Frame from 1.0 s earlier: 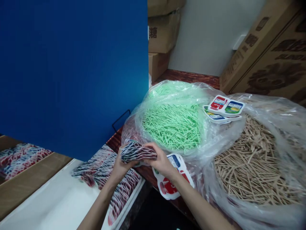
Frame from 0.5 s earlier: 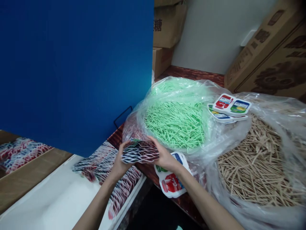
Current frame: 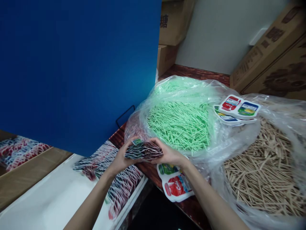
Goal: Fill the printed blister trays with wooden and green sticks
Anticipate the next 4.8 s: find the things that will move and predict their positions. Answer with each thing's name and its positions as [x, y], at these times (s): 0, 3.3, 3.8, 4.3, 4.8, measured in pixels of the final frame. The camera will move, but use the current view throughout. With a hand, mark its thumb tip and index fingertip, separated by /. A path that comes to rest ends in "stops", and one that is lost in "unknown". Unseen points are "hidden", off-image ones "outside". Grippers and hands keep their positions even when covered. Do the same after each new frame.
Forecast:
stack of filled printed pouches: [143, 151] [92, 185] [96, 186] [99, 186] hidden
printed cola and lemon pouch: [175, 183] [175, 183] [175, 183] [175, 183] [181, 179]
right hand: [152, 165]/[147, 143] [118, 213]/[116, 210] [118, 214]/[117, 210] [143, 207]/[137, 191] [196, 198]/[187, 185]

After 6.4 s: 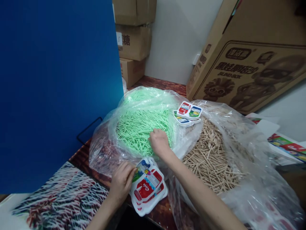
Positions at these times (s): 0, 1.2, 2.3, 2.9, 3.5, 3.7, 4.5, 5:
printed cola and lemon pouch: [147, 181] [147, 180] [145, 174] [144, 173] [145, 175] [146, 177] [136, 180] [138, 185]
small bunch of green sticks: hidden [171, 130] [179, 194] [181, 194] [180, 194] [181, 196] [165, 145] [177, 151]
left hand: [135, 170]/[137, 173] [137, 168]/[138, 171] [141, 169]/[139, 168] [141, 169]/[138, 167] [141, 170]/[138, 168] [141, 171]/[138, 169] [128, 175]/[126, 174] [131, 177]/[130, 177]
right hand: [149, 138]/[150, 139] [167, 121]/[169, 122] [176, 193]/[171, 188] [177, 193]/[170, 191] [176, 193]/[169, 190] [176, 193]/[169, 191] [164, 148]/[162, 147] [169, 152]/[168, 153]

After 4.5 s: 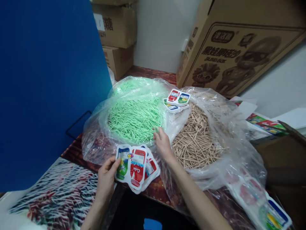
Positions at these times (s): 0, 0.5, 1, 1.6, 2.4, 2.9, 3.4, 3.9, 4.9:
printed cola and lemon pouch: [131, 165] [133, 169] [170, 196] [158, 179] [173, 182] [169, 181] [169, 180] [171, 181] [169, 177]
small bunch of green sticks: [156, 131] [165, 134] [170, 155] [171, 157] [173, 161] hidden hidden hidden hidden
left hand: [121, 160]/[120, 161] [124, 161]/[123, 162] [160, 177]/[157, 177] [147, 166]/[144, 167] [157, 167]/[159, 168] [162, 184]/[162, 178] [165, 174]/[166, 175] [169, 174]/[171, 172] [174, 174]/[168, 179]
right hand: [155, 134]/[152, 133] [159, 135]/[158, 137] [166, 161]/[161, 156] [171, 175]/[169, 176] [174, 166]/[167, 152] [174, 172]/[168, 170] [177, 170]/[182, 180] [178, 167]/[184, 178] [192, 142]/[190, 142]

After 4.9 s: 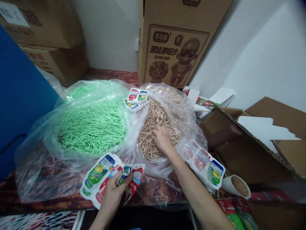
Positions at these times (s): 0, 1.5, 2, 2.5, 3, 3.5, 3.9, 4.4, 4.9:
printed cola and lemon pouch: [131, 179] [118, 176] [116, 178] [116, 176] [118, 171] [119, 172] [121, 171] [126, 171] [131, 176]
small bunch of wooden sticks: hidden [147, 174] [145, 177] [147, 178] [145, 173] [146, 172] [148, 171] [149, 161] [143, 147]
left hand: [134, 174]/[131, 181] [121, 170]/[118, 167] [120, 173]/[117, 170] [119, 173]/[116, 170] [120, 168]/[118, 168] [120, 168]/[119, 167] [122, 167]/[120, 167] [127, 166]/[127, 168] [134, 170]/[132, 174]
right hand: [154, 135]/[152, 136] [147, 174]/[142, 175] [144, 178]/[140, 179] [144, 178]/[139, 180] [142, 175]/[137, 178] [142, 173]/[138, 176] [144, 171]/[139, 174] [146, 161]/[142, 163] [143, 140]/[143, 142]

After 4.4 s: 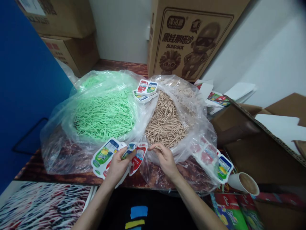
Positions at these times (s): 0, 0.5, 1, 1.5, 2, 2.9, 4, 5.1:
printed cola and lemon pouch: [135, 156] [141, 160] [141, 157] [134, 161] [70, 153] [70, 143] stops
small bunch of wooden sticks: [157, 149] [152, 136] [145, 146] hidden hidden hidden hidden hidden
small bunch of green sticks: hidden hidden hidden hidden hidden hidden [124, 108] [125, 136]
left hand: [136, 152]/[135, 154] [142, 156]/[140, 159] [139, 155]/[139, 155] [131, 155]/[132, 156] [67, 146]/[66, 146] [59, 143]/[48, 139] [96, 138]/[97, 134] [121, 123]/[124, 116]
right hand: [154, 149]/[150, 150] [153, 129]/[153, 131] [147, 142]/[144, 138] [139, 154]/[136, 156] [130, 146]/[127, 149] [122, 127]/[121, 127] [122, 103]/[122, 103] [117, 133]/[120, 134]

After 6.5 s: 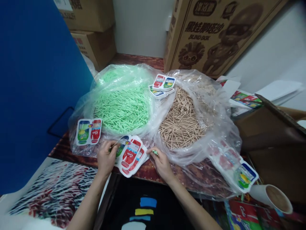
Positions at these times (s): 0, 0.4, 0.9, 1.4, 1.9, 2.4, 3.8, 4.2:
printed cola and lemon pouch: [128, 152] [125, 151] [126, 149] [132, 146] [148, 161] [159, 158] [163, 163] [163, 162]
small bunch of green sticks: [155, 152] [156, 152] [156, 152] [156, 152] [168, 138] [154, 137] hidden hidden
left hand: [118, 144]/[118, 145] [121, 143]/[117, 137] [118, 142]/[118, 144] [124, 138]/[125, 139] [137, 148]/[140, 151] [148, 146]/[151, 147] [167, 159]/[164, 161] [169, 160]/[166, 157]
right hand: [151, 153]/[148, 155] [152, 153]/[148, 155] [152, 152]/[148, 154] [152, 152]/[148, 153] [163, 136]/[160, 137] [157, 136]/[154, 130] [171, 150]/[175, 159] [168, 151]/[174, 159]

